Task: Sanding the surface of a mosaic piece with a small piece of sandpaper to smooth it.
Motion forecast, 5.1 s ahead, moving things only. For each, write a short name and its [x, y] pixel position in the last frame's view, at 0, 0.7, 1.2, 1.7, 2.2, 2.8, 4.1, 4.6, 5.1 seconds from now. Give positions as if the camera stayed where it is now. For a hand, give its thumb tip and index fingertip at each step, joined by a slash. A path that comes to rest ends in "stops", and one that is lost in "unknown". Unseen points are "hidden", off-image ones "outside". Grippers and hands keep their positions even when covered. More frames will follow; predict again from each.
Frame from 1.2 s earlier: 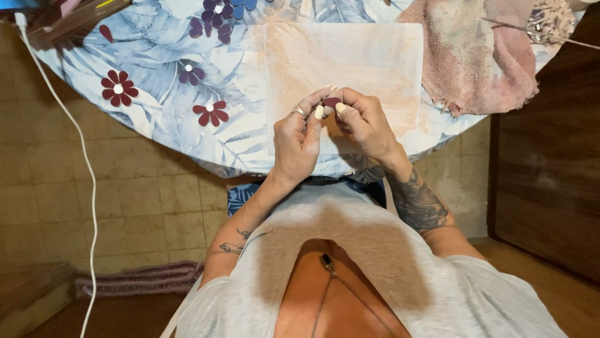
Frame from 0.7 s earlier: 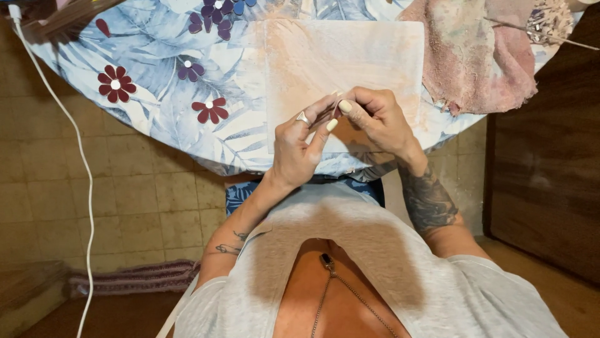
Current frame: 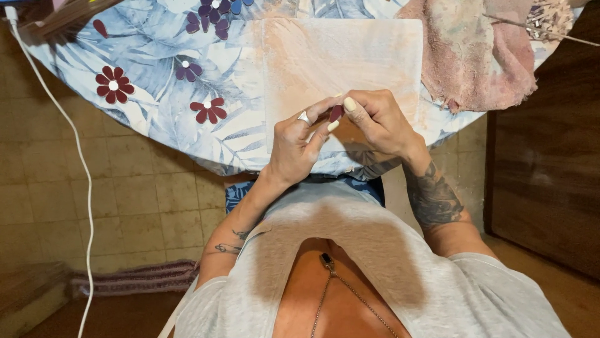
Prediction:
left hand: [335, 122]/[339, 98] [338, 124]/[335, 101] [336, 130]/[336, 106] [338, 126]/[339, 109] [330, 141]/[325, 116] [325, 148]/[324, 118] [331, 140]/[326, 110] [327, 101]/[341, 100] [336, 121]/[339, 102]
right hand: [343, 100]/[351, 123] [335, 115]/[340, 124] [339, 114]/[340, 122] [340, 111]/[342, 124] [386, 116]/[394, 116] [337, 93]/[353, 96] [396, 105]/[396, 100] [346, 110]/[331, 120] [344, 106]/[338, 120]

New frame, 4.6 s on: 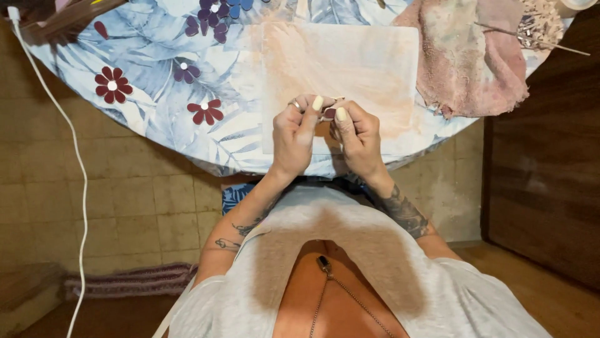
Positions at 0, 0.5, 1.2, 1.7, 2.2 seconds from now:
left hand: [321, 101]/[334, 101] [329, 121]/[333, 102] [327, 131]/[328, 106] [331, 121]/[329, 89] [321, 115]/[328, 94]
right hand: [339, 111]/[325, 121] [338, 106]/[332, 120] [337, 84]/[349, 84] [335, 98]/[330, 114] [322, 105]/[327, 118]

